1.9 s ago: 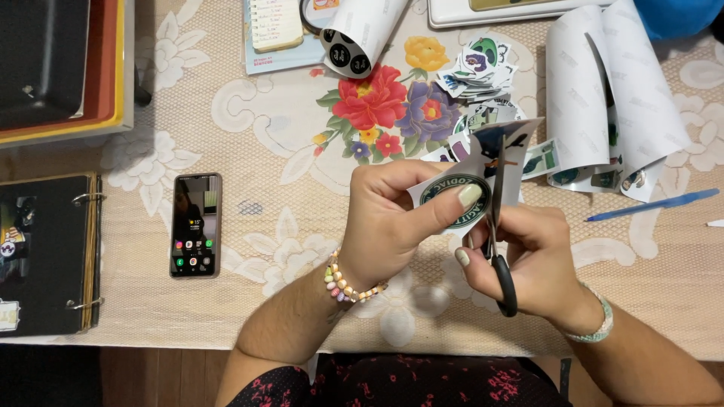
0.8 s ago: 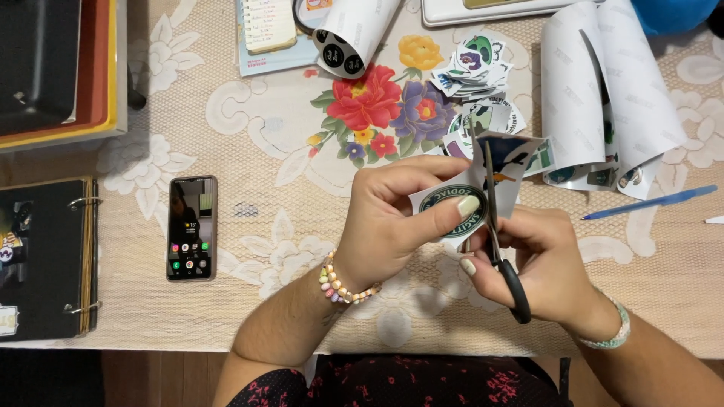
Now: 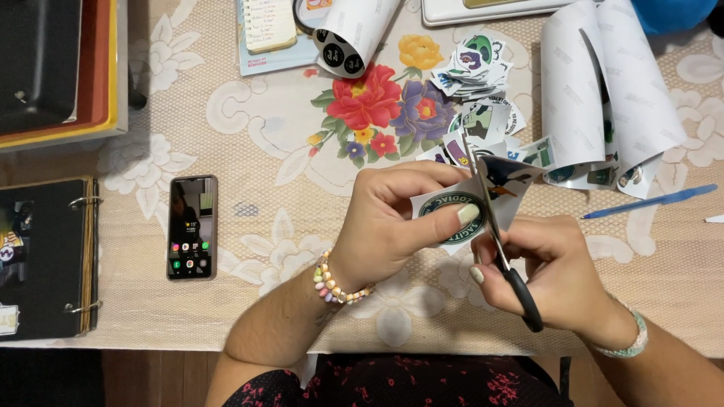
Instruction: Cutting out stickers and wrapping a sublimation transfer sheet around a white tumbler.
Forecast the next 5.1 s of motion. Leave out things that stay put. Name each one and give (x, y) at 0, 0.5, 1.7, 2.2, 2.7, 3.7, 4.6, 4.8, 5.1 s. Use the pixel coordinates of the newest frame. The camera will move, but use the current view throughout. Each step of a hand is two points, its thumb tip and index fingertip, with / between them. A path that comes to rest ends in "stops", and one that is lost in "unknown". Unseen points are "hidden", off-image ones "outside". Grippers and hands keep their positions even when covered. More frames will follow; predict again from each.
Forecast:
black-handled scissors: (497, 243) (499, 246) (472, 194) (469, 192) (479, 188) (451, 252) (440, 248) stops
round green zodiac sticker: (449, 218) (450, 220) (447, 169) (442, 167) (436, 164) (433, 154) stops
dark blue and orange sticker: (508, 181) (508, 194) (479, 135) (479, 135) hidden hidden hidden hidden hidden
left hand: (468, 212)/(465, 206) (468, 215)/(466, 204) (449, 173)/(438, 196) (433, 175)/(428, 191) (424, 173)/(420, 187) (452, 198)/(438, 126) (437, 192)/(435, 113) (432, 186)/(434, 116) (438, 177)/(432, 111)
right hand: (474, 267)/(490, 272) (478, 270)/(491, 276) (458, 220)/(464, 221) (456, 215)/(463, 218) (463, 205)/(468, 208) (462, 302)/(441, 247) (468, 284)/(440, 241) (472, 207)/(466, 185) (457, 131)/(478, 105)

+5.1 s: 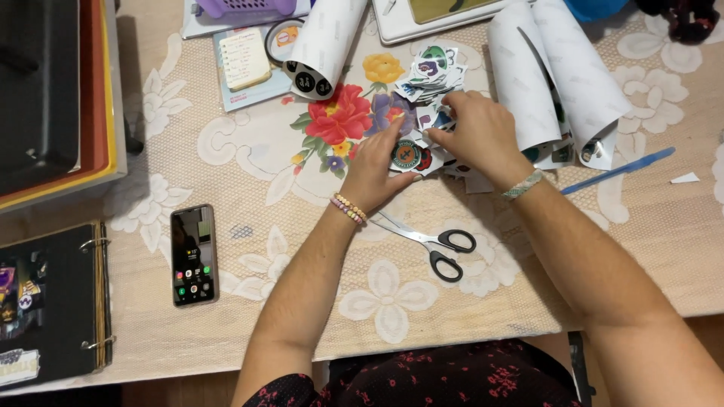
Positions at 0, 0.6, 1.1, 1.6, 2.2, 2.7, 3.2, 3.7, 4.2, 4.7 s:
round green zodiac sticker: (406, 155) (406, 160) (397, 141) hidden hidden hidden hidden hidden hidden hidden
round black and red logo sticker: hidden hidden (482, 113) (429, 156) (335, 152) (346, 156) (360, 158) stops
red ladybug sticker: (424, 159) (424, 159) (424, 159) (424, 159) (424, 159) (413, 159) (466, 112) (444, 123) stops
left hand: (419, 177)/(403, 117) (402, 156)/(394, 112) (387, 139)/(388, 135) (407, 148)/(411, 161) (334, 150)/(326, 143) (346, 153)/(342, 142) (350, 160)/(347, 140) stops
right hand: (429, 131)/(445, 106) (465, 144)/(463, 126) (503, 104)/(505, 102) (448, 149)/(452, 142) (502, 113)/(500, 114) (418, 173)/(424, 147) (490, 109)/(490, 101) (451, 175)/(436, 162) (479, 123)/(481, 113) (473, 128)/(475, 114)

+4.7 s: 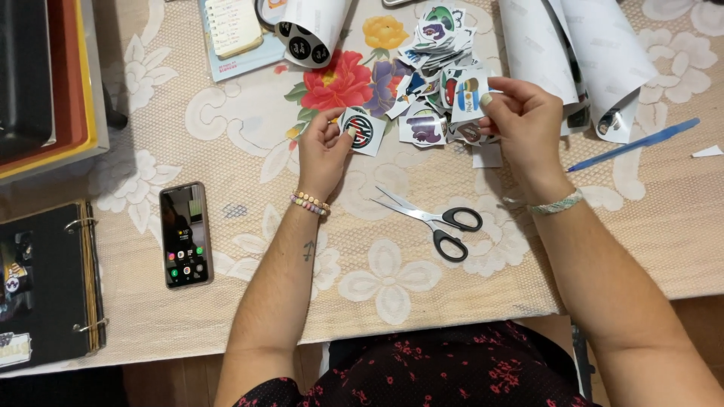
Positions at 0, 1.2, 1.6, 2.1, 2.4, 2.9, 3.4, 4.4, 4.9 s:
round black and red logo sticker: (360, 131) (473, 92) stops
green rectangular sticker: (508, 121) (508, 121) (511, 118) (522, 107) (530, 98) (457, 90) (446, 90) (442, 75) (443, 87)
small white heart sticker: (486, 157) (486, 157) (486, 157) (486, 157) (486, 157) (486, 157) (493, 158) (457, 82) (460, 100)
left hand: (352, 130)/(349, 113) (471, 90)/(462, 36) (447, 148)/(439, 77) (474, 136)/(473, 86) (503, 117)/(499, 67) (445, 111)/(445, 109) (428, 107)/(435, 106) (424, 97)/(418, 74) (409, 90)/(421, 79)
right hand: (484, 97)/(486, 82) (564, 103)/(553, 101) (525, 111)/(545, 96) (539, 106)/(549, 85) (550, 98)/(558, 92) (498, 152)/(496, 131) (499, 164)/(502, 149) (457, 90)/(456, 81) (558, 118)/(537, 94)

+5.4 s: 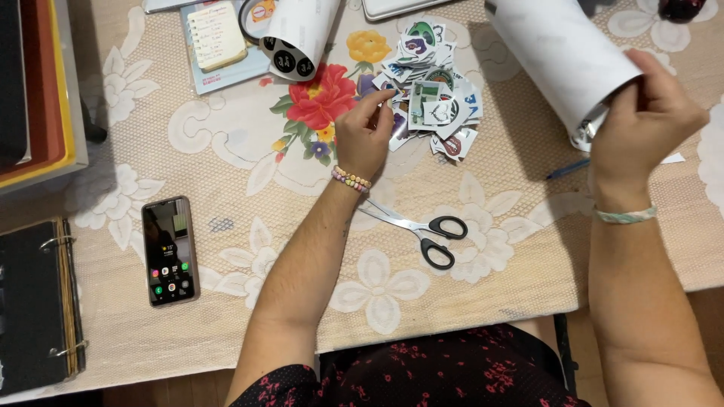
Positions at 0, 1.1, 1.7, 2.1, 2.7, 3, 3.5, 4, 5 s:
rolled white sticker sheet: (562, 54) (454, 166) (418, 187) (442, 196) (391, 163) (378, 134) (445, 120) (476, 67) (397, 94)
left hand: (386, 104)/(395, 92) (352, 185)/(359, 171) (369, 182)/(378, 169) (393, 217)/(397, 200) (364, 193)/(327, 167) (364, 186)/(332, 156) (373, 180)/(366, 184) (375, 195)/(372, 171) (388, 208)/(382, 187)
right hand: (634, 74)/(624, 51) (508, 158)/(515, 126) (418, 254)/(426, 140) (410, 216)/(425, 119) (378, 218)/(390, 106) (379, 203)/(389, 92) (397, 163)/(376, 104) (402, 173)/(398, 172) (404, 177)/(407, 171)

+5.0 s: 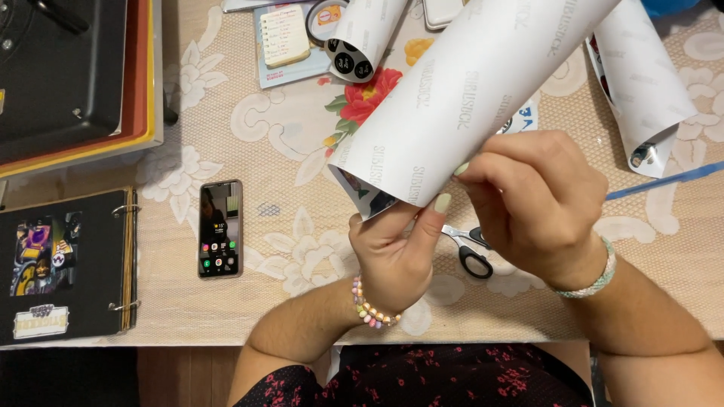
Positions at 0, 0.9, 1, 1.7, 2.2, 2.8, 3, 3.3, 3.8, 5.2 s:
rolled white sticker sheet: (464, 96) (460, 99) (456, 99) (301, 22) (420, 55) (455, 83) (479, 78) (476, 82) (455, 90) (470, 64)
left hand: (443, 204)/(440, 183) (443, 207)/(438, 195) (440, 200)/(437, 184) (242, 108)/(224, 91) (377, 128)/(350, 88) (467, 157)/(480, 186) (487, 158)/(509, 172) (466, 175)/(473, 220) (474, 170)/(481, 209) (413, 199)/(407, 156)
right hand: (471, 171)/(471, 167) (475, 170)/(476, 167) (469, 171)/(470, 170) (568, 229)/(579, 226) (491, 178)/(496, 172) (501, 137)/(505, 126) (549, 135)/(555, 119) (559, 136)/(556, 118) unknown

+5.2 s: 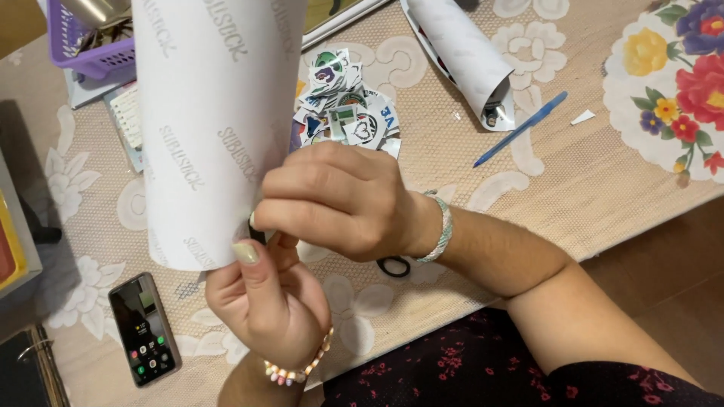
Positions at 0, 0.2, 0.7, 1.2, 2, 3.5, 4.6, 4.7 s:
rolled white sticker sheet: (217, 124) (76, 164) outside (91, 156) (367, 206) (357, 214) (255, 218) (258, 220)
rolled white sticker sheet: (462, 57) (462, 57) (623, 1) (443, 39) (430, 73) stops
left hand: (241, 253)/(231, 212) (143, 283)/(112, 245) (17, 332)/outside (127, 214)/(113, 187) (324, 228)/(333, 218) (326, 233)/(332, 231) (306, 303)/(311, 312) (307, 302)/(311, 310)
right hand: (280, 218)/(264, 208) (348, 126)/(377, 49) outside (461, 85)/(489, 31) (313, 219)/(311, 220) (313, 216)/(307, 217) (351, 278)/(360, 274) (353, 280)/(356, 276)

